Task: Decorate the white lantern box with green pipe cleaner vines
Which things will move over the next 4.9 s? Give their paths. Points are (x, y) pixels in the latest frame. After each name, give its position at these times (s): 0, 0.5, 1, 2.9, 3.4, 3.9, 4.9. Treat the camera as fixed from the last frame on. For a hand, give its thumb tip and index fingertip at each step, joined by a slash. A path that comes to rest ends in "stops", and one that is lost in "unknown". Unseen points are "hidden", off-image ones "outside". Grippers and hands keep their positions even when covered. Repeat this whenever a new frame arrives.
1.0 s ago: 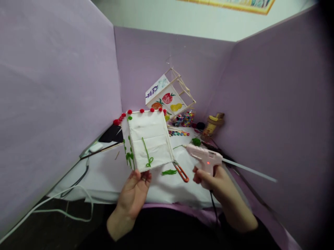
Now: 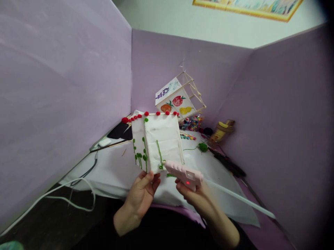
pink hot glue gun: (186, 175) (185, 174) (186, 174) (187, 176) (187, 174) (183, 179) (216, 172)
right hand: (176, 184)/(176, 180) (175, 183)/(177, 183) (175, 182)/(176, 181) (178, 185)/(178, 185) (177, 182)/(175, 175) (177, 188)/(173, 180) (216, 170)/(217, 180)

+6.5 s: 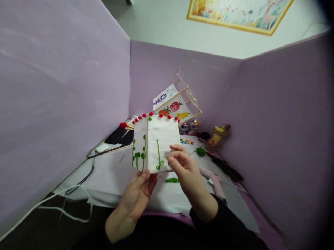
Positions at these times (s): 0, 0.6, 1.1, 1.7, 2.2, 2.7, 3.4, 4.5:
short green strand: (168, 158) (159, 153) (157, 154) (155, 159) (156, 160) (155, 160) (156, 162) (152, 160)
right hand: (169, 158)/(169, 162) (160, 154)/(159, 157) (160, 155)/(158, 157) (166, 161)/(162, 161) (166, 165)/(161, 164) (164, 153)/(155, 159) (167, 172)/(160, 167) (159, 157)/(150, 164)

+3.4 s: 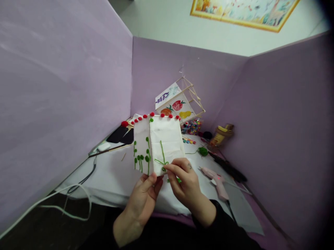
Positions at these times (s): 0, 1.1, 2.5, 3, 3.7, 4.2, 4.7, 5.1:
right hand: (170, 172)/(164, 167) (163, 157)/(153, 164) (160, 155)/(156, 159) (166, 158)/(163, 161) (169, 162)/(164, 163) (172, 163)/(164, 163) (172, 164)/(166, 164) (172, 166)/(166, 166)

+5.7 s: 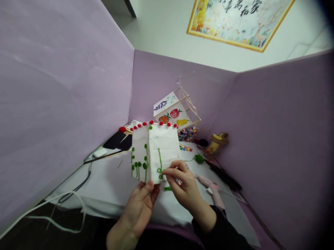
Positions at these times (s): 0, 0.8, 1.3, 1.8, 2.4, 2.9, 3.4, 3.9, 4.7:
short green strand: (159, 170) (159, 171) (159, 171) (159, 171) (156, 171) (153, 173) (152, 173) (148, 170) (146, 169)
left hand: (153, 181)/(149, 175) (153, 181)/(150, 175) (153, 182)/(149, 174) (153, 182)/(149, 174) (148, 181)/(146, 179) (143, 183)/(142, 179) (142, 182)/(141, 178) (140, 179)/(141, 178) (139, 179)/(139, 178)
right hand: (169, 175)/(162, 174) (167, 178)/(160, 175) (171, 178)/(163, 174) (169, 178)/(160, 171) (199, 169)/(196, 175) (186, 173)/(187, 179) (178, 176)/(181, 169) (176, 172)/(177, 163) (173, 185)/(169, 187)

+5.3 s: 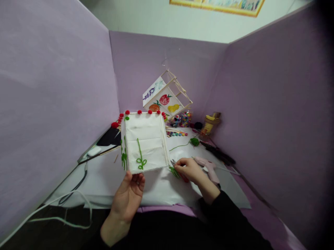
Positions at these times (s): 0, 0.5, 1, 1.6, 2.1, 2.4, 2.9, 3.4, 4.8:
short green strand: hidden hidden hidden (182, 156) (182, 162) (177, 166) (175, 165) (174, 165) (175, 155)
right hand: (176, 167)/(175, 169) (177, 166)/(176, 169) (177, 165)/(176, 167) (179, 157)/(182, 160) (182, 159)/(183, 161) (179, 162)/(183, 162) (176, 169)/(180, 171) (175, 165)/(180, 167) (185, 159)/(185, 162)

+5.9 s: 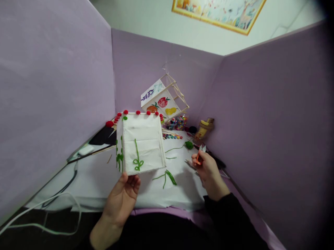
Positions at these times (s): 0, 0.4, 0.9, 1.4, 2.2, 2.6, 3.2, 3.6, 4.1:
orange thread snips: (198, 157) (182, 145) (177, 155) (176, 156) (176, 156) (178, 155) (176, 153) (178, 150) (177, 155)
right hand: (198, 148)/(197, 155) (182, 149)/(179, 146) (179, 157)/(179, 154) (180, 156)/(181, 155) (180, 156)/(180, 155) (182, 156)/(181, 154) (179, 155)/(180, 153) (180, 152)/(180, 149) (181, 156)/(181, 154)

